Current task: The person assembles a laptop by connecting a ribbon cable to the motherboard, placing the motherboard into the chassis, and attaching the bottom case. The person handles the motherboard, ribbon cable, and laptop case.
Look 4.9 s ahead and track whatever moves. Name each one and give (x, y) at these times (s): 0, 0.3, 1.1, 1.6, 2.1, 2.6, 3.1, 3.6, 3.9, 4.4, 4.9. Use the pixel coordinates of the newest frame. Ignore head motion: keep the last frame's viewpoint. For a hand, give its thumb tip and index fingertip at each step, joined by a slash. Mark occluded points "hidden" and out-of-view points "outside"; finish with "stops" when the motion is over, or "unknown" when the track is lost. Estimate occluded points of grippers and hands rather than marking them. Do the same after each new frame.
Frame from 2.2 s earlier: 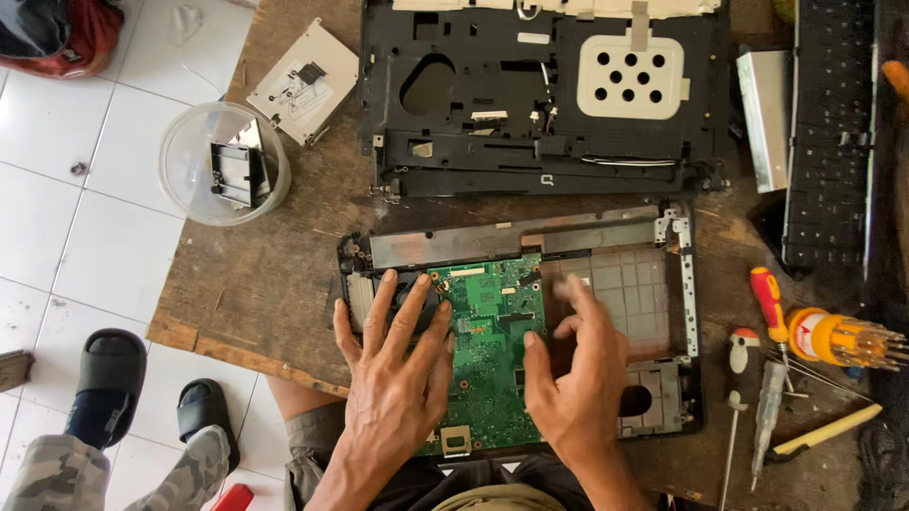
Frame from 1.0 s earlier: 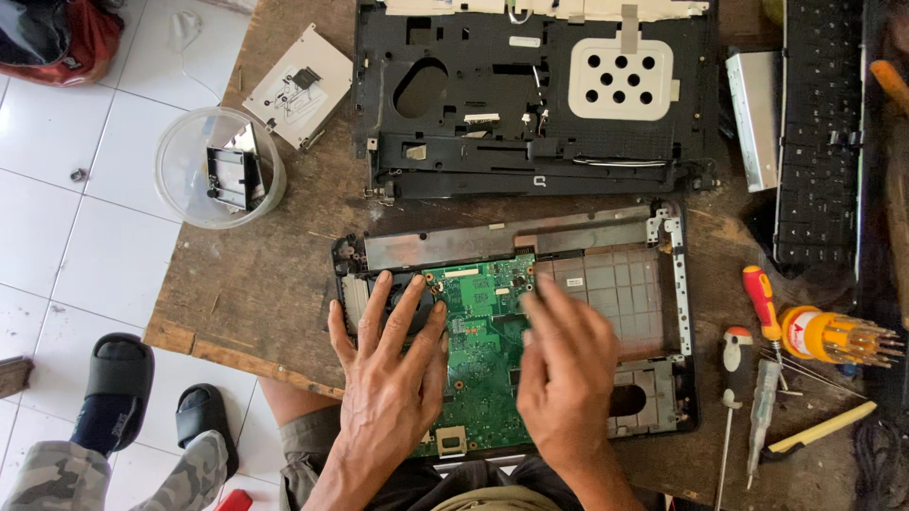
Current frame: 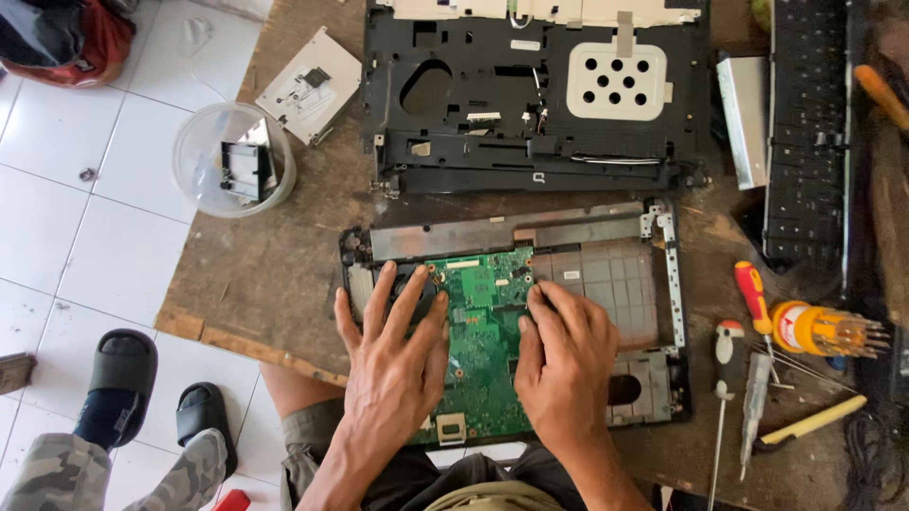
left hand: (438, 340)/(448, 305) (438, 336)/(447, 305) (374, 353)/(346, 315) (377, 347)/(351, 316) (373, 348)/(349, 314) (374, 351)/(353, 319) (374, 348)/(351, 338) (385, 347)/(353, 337) (382, 345)/(351, 338) (382, 346)/(351, 340) (345, 381)/(343, 341)
right hand: (526, 320)/(527, 299) (525, 322)/(532, 288) (529, 318)/(523, 284) (528, 318)/(523, 282) (531, 316)/(539, 310) (534, 323)/(535, 310) (534, 325)/(534, 314) (546, 338)/(540, 315) (546, 339)/(540, 328) (539, 337)/(535, 324) (537, 339)/(534, 323)

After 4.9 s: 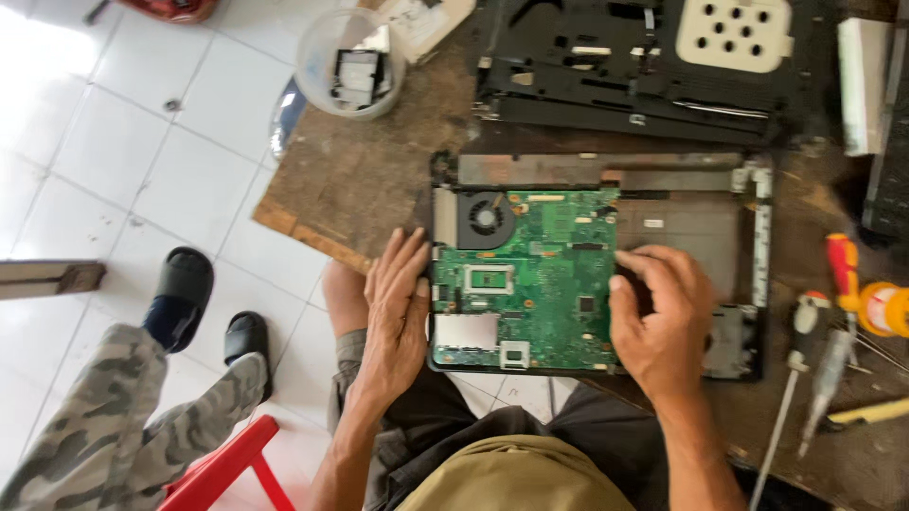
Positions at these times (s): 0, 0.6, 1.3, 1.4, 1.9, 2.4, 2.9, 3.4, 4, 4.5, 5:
green laptop motherboard: (521, 278) (526, 275) (527, 276) (527, 276) (524, 271) (528, 272) (534, 291) (568, 326) (562, 333) (515, 323) (513, 321)
laptop bottom chassis: (599, 264) (599, 264) (599, 264) (599, 264) (603, 258) (607, 261) (602, 274) (611, 293) (606, 303) (577, 296) (579, 292)
left hand: (427, 285)/(432, 246) (429, 292)/(432, 252) (437, 286)/(434, 253) (441, 274)/(432, 238) (458, 253)/(432, 193) (451, 260)/(431, 205) (454, 298)/(441, 248) (418, 366)/(471, 261) (434, 388)/(456, 283) (441, 339)/(441, 309) (441, 323)/(454, 334)
right hand: (620, 275)/(620, 258) (625, 278)/(623, 257) (622, 273)/(623, 259) (616, 272)/(623, 257) (607, 273)/(620, 253) (612, 289)/(634, 258) (614, 287)/(635, 253) (662, 290)/(669, 258) (646, 292)/(654, 260) (583, 299)/(600, 267) (579, 299)/(594, 269)

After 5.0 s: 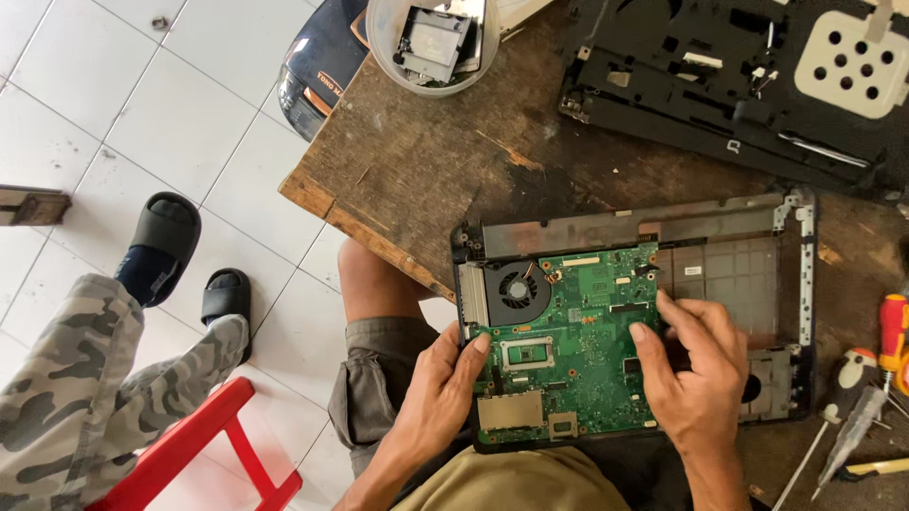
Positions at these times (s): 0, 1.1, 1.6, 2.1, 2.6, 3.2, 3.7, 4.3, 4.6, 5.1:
green laptop motherboard: (562, 343) (559, 341) (549, 345) (548, 341) (550, 338) (521, 332) (511, 337) (528, 330) stops
laptop bottom chassis: (636, 321) (635, 319) (622, 320) (628, 317) (633, 314) (601, 319) (588, 321) (621, 323) (615, 325) (613, 321)
left hand: (486, 338)/(495, 350) (509, 342)/(502, 313) (507, 339)/(493, 301) (510, 339)/(495, 295) (509, 340)/(500, 302) (465, 326)/(429, 330) (449, 359)/(410, 314) (477, 321)/(445, 324) (472, 338)/(450, 286) (551, 355)/(558, 297)
right hand: (636, 329)/(656, 299) (642, 327)/(654, 294) (638, 325)/(680, 267) (643, 328)/(630, 272) (638, 326)/(659, 262) (616, 324)/(638, 285) (614, 320)/(633, 283) stops

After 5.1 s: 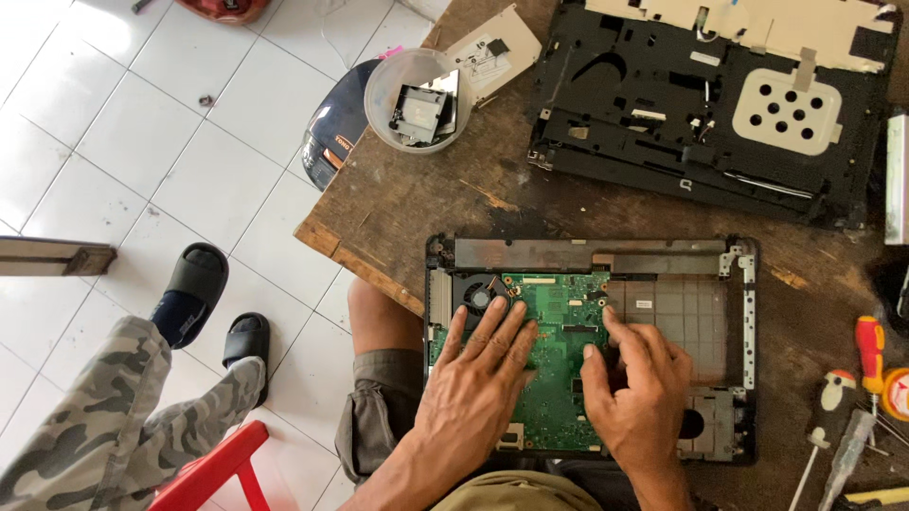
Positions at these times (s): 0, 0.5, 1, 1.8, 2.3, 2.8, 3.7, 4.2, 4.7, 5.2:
green laptop motherboard: (516, 358) (512, 356) (510, 357) (513, 355) (516, 353) (514, 354) (534, 330) stops
left hand: (533, 378)/(537, 323) (537, 380)/(540, 330) (538, 379)/(538, 331) (478, 387)/(473, 333) (448, 389)/(443, 342) (443, 385)/(441, 335) (458, 361)/(446, 307) (470, 335)/(462, 279) (473, 331)/(472, 277) (522, 238)/(520, 184)
right hand: (590, 349)/(604, 314) (593, 348)/(612, 313) (589, 351)/(630, 307) (575, 356)/(591, 312) (522, 319)/(520, 284) (522, 321)/(517, 284) (726, 264)/(772, 216) (707, 302)/(749, 262) (709, 303)/(750, 267) (812, 260)/(858, 227)

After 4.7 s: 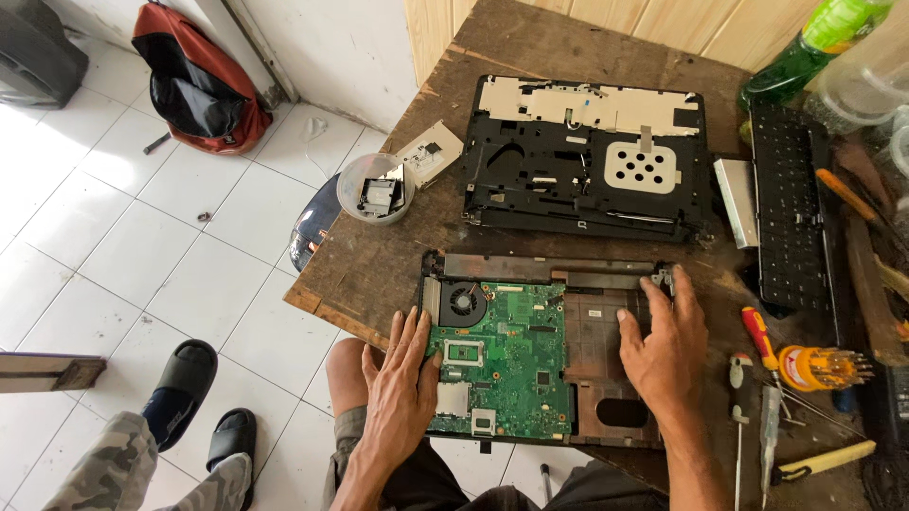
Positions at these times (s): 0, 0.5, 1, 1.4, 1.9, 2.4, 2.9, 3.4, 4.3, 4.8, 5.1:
black laptop palmrest cover: (585, 148) (585, 148) (586, 143) (589, 148) (609, 131) (603, 270) (590, 342) (565, 363) (563, 356) (555, 350) (555, 345)
left hand: (435, 359)/(430, 314) (456, 272)/(451, 235) (483, 178)/(468, 159) (477, 173)/(453, 147) (478, 182)/(472, 150) (450, 223)/(460, 216) (448, 309)/(450, 280) (423, 330)/(439, 301) (437, 331)/(440, 297) (433, 319)/(434, 289) (430, 318)/(431, 288)
right hand: (624, 314)/(644, 280) (685, 269)/(710, 240) (681, 195)/(699, 184) (691, 188)/(716, 177) (720, 203)/(738, 179) (731, 270)/(741, 253) (720, 330)/(717, 288) (719, 340)/(692, 311) (723, 352)/(702, 318) (716, 361)/(687, 316) (725, 363)/(682, 315)

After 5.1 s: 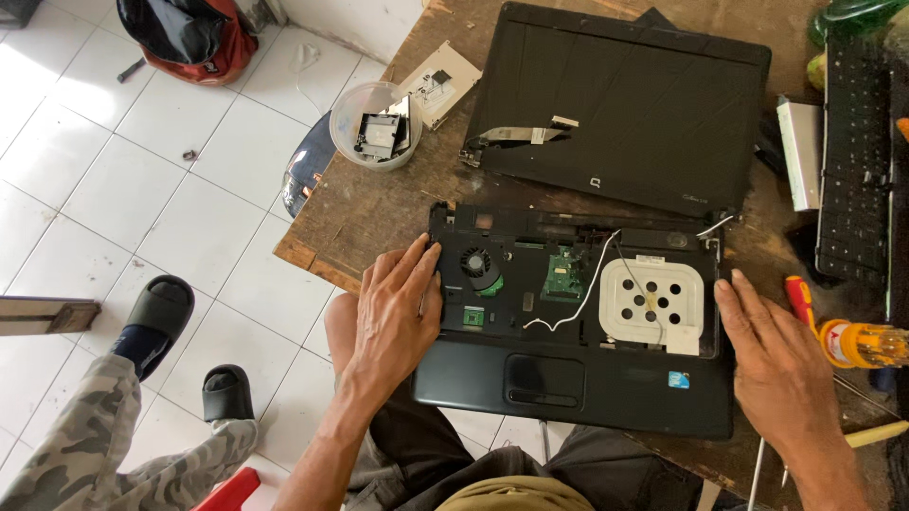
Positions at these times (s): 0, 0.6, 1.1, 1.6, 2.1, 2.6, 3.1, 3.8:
left hand: (437, 280)/(438, 246) (441, 284)/(441, 249) (439, 280)/(443, 247) (442, 283)/(445, 248) (436, 325)/(423, 283) (446, 394)/(411, 327) (393, 297)/(375, 262) (386, 305)/(377, 259)
right hand: (762, 340)/(722, 286) (717, 322)/(733, 295) (717, 327)/(738, 301) (720, 331)/(739, 308) (719, 354)/(737, 332) (715, 379)/(735, 356) (730, 391)/(740, 367) (722, 398)/(738, 377)

